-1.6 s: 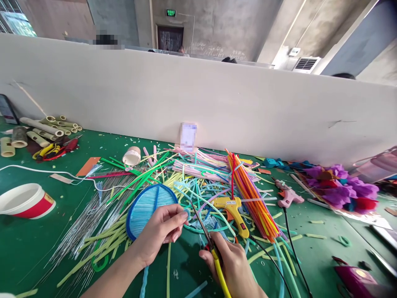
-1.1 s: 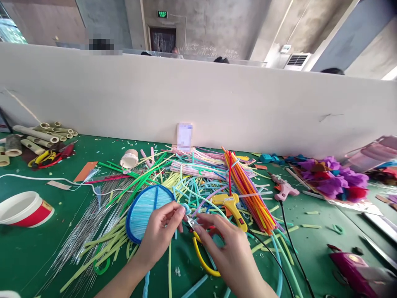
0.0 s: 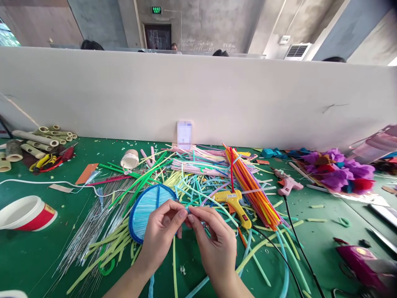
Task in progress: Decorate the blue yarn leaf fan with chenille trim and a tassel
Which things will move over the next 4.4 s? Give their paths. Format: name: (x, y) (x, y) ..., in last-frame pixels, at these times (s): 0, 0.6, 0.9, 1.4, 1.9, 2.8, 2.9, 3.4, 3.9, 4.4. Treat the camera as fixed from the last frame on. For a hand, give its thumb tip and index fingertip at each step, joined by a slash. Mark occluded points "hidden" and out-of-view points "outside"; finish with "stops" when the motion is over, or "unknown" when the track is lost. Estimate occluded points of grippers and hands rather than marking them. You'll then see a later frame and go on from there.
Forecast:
yellow hot glue gun: (233, 203) (233, 203) (233, 203) (233, 203) (233, 203) (279, 199) (267, 203) (184, 229) stops
small light blue chenille coil: (187, 212) (191, 215) (187, 211) (188, 213) (192, 218) (132, 253) (136, 255) (135, 261) (138, 259) (138, 259)
left hand: (186, 209)/(185, 217) (191, 213)/(190, 222) (186, 207)/(185, 214) (188, 208)/(187, 217) (192, 210)/(193, 217) (130, 256)/(131, 256) (133, 258)/(134, 257) (133, 262)/(136, 266) (135, 260)/(139, 265) (136, 259)/(138, 266)
right hand: (192, 216)/(188, 211) (198, 218)/(191, 218) (193, 212)/(189, 211) (191, 215)/(190, 219) (192, 214)/(193, 222) (264, 206)/(287, 211) (252, 210)/(274, 216) (187, 240)/(194, 244) (188, 237)/(192, 243) (190, 237)/(193, 245)

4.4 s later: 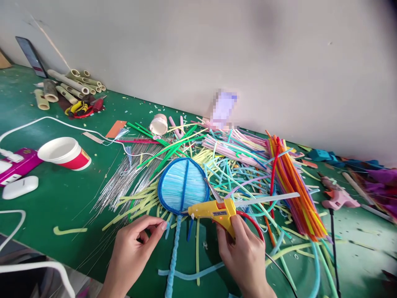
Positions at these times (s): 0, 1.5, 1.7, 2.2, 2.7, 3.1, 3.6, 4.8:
yellow hot glue gun: (218, 211) (218, 212) (216, 213) (217, 211) (216, 213) (215, 214) (217, 213) (280, 188)
small light blue chenille coil: (166, 224) (167, 225) (166, 224) (167, 224) (167, 225) (167, 225) (167, 224) (179, 219)
left hand: (166, 224)/(166, 229) (165, 226)/(165, 230) (165, 227)/(164, 230) (165, 225)/(164, 229) (166, 226)/(165, 229) (165, 224)/(165, 228) (165, 226)/(164, 229) (180, 220)/(176, 221)
right hand: (223, 222)/(225, 230) (220, 220)/(223, 227) (218, 222)/(223, 229) (220, 221)/(223, 227) (220, 222)/(222, 227) (221, 224)/(221, 227) (221, 223)/(222, 225) (273, 193)/(284, 199)

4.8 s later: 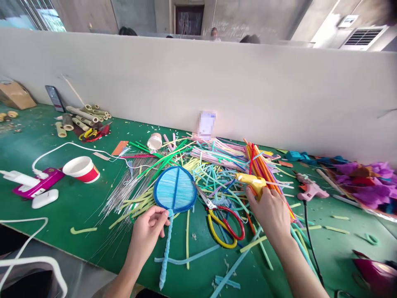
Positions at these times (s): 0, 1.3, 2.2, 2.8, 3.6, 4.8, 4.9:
blue yarn leaf fan: (175, 191) (175, 191) (175, 191) (171, 190) (217, 163) (203, 175) (203, 174)
yellow hot glue gun: (254, 184) (243, 190) stops
small light blue chenille coil: (170, 213) (170, 216) (171, 210) (170, 210) (219, 192) (210, 197) (208, 196)
left hand: (170, 212)/(168, 215) (170, 213)/(169, 219) (165, 202)/(163, 213) (165, 200)/(162, 211) (216, 184)/(210, 194) (197, 174)/(191, 170) (197, 173)/(191, 169)
right hand: (248, 188)/(258, 193) (174, 220)/(172, 218) (175, 211)/(171, 208) (191, 205)/(189, 219) (220, 188)/(214, 198) (218, 188)/(212, 199) (223, 186)/(211, 200)

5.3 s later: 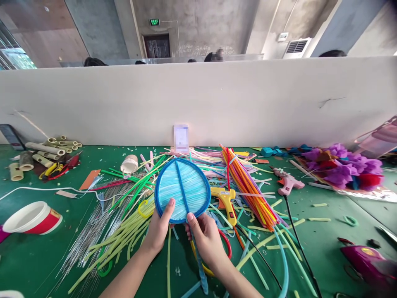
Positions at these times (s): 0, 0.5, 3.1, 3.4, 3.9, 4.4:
blue yarn leaf fan: (182, 192) (180, 193) (161, 206) (157, 207) (165, 196) (124, 205)
small light blue chenille coil: hidden hidden (139, 190) (136, 189) (145, 174) (104, 184)
left hand: (172, 199)/(173, 193) (162, 192)/(168, 187) unknown
right hand: (187, 212)/(188, 227) (182, 215)/(179, 228) (186, 212)/(187, 227) (183, 217)/(186, 232) (191, 213)/(190, 225) (173, 239)/(167, 240)

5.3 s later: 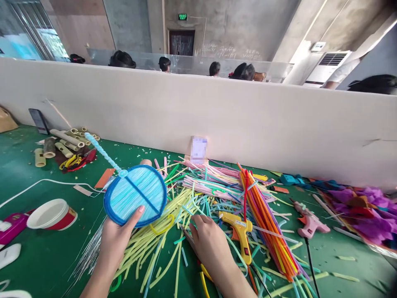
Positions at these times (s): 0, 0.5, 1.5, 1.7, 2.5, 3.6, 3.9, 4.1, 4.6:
blue yarn leaf fan: (135, 195) (140, 198) (138, 209) (139, 205) (180, 219) (231, 223) (203, 214) (202, 215) (196, 221)
small light blue chenille coil: (123, 173) (132, 173) (142, 179) (141, 176) (168, 187) (178, 219) (182, 232) (181, 232) hidden
short light blue chenille stem: hidden hidden (213, 249) (212, 260) (224, 239) (237, 184) (212, 184) (213, 185) (209, 191)
left hand: (147, 208)/(135, 198) (139, 201)/(133, 198) (124, 207)/(126, 200) (122, 210)/(125, 198) (170, 237)/(172, 232) (213, 200)/(213, 185) (201, 193)/(201, 183) (204, 188)/(203, 185) (202, 193)/(204, 191)
right hand: (195, 225)/(191, 224) (196, 230)/(187, 227) (201, 251)/(201, 257) (201, 253)/(200, 260) (221, 246)/(223, 237) (256, 192)/(242, 191) (220, 192)/(221, 207) (221, 191)/(218, 207) (217, 196)/(214, 211)

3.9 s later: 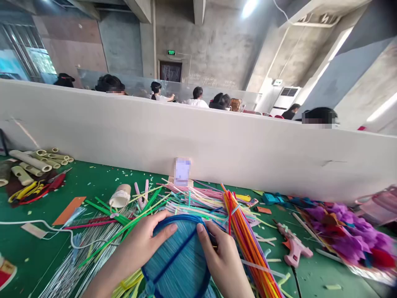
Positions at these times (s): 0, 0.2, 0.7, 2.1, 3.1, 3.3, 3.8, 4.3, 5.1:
blue yarn leaf fan: (178, 257) (177, 259) (169, 267) (170, 250) (146, 242) (151, 248) (177, 266) (176, 264) (175, 263)
small light blue chenille coil: (150, 287) (148, 289) hidden (173, 293) (151, 289) (154, 296) outside outside outside
short light blue chenille stem: (189, 216) (190, 218) (186, 225) (210, 237) hidden hidden hidden hidden hidden
short dark blue chenille stem: hidden hidden hidden hidden (215, 196) (216, 212) (199, 232) (188, 239) (182, 231)
left hand: (177, 228)/(179, 214) (180, 222)/(181, 216) (179, 227)/(183, 223) (166, 212)/(164, 207) (142, 199)/(142, 196) (154, 203)/(152, 205) (178, 217)/(176, 216) (179, 217)/(177, 215) (183, 224)/(188, 214)
right hand: (197, 226)/(200, 244) (198, 226)/(196, 244) (194, 232)/(192, 249) (206, 237)/(203, 236) (213, 197)/(215, 199) (214, 209)/(219, 215) (194, 232)/(197, 231) (192, 243)/(182, 237) (192, 239)/(181, 232)

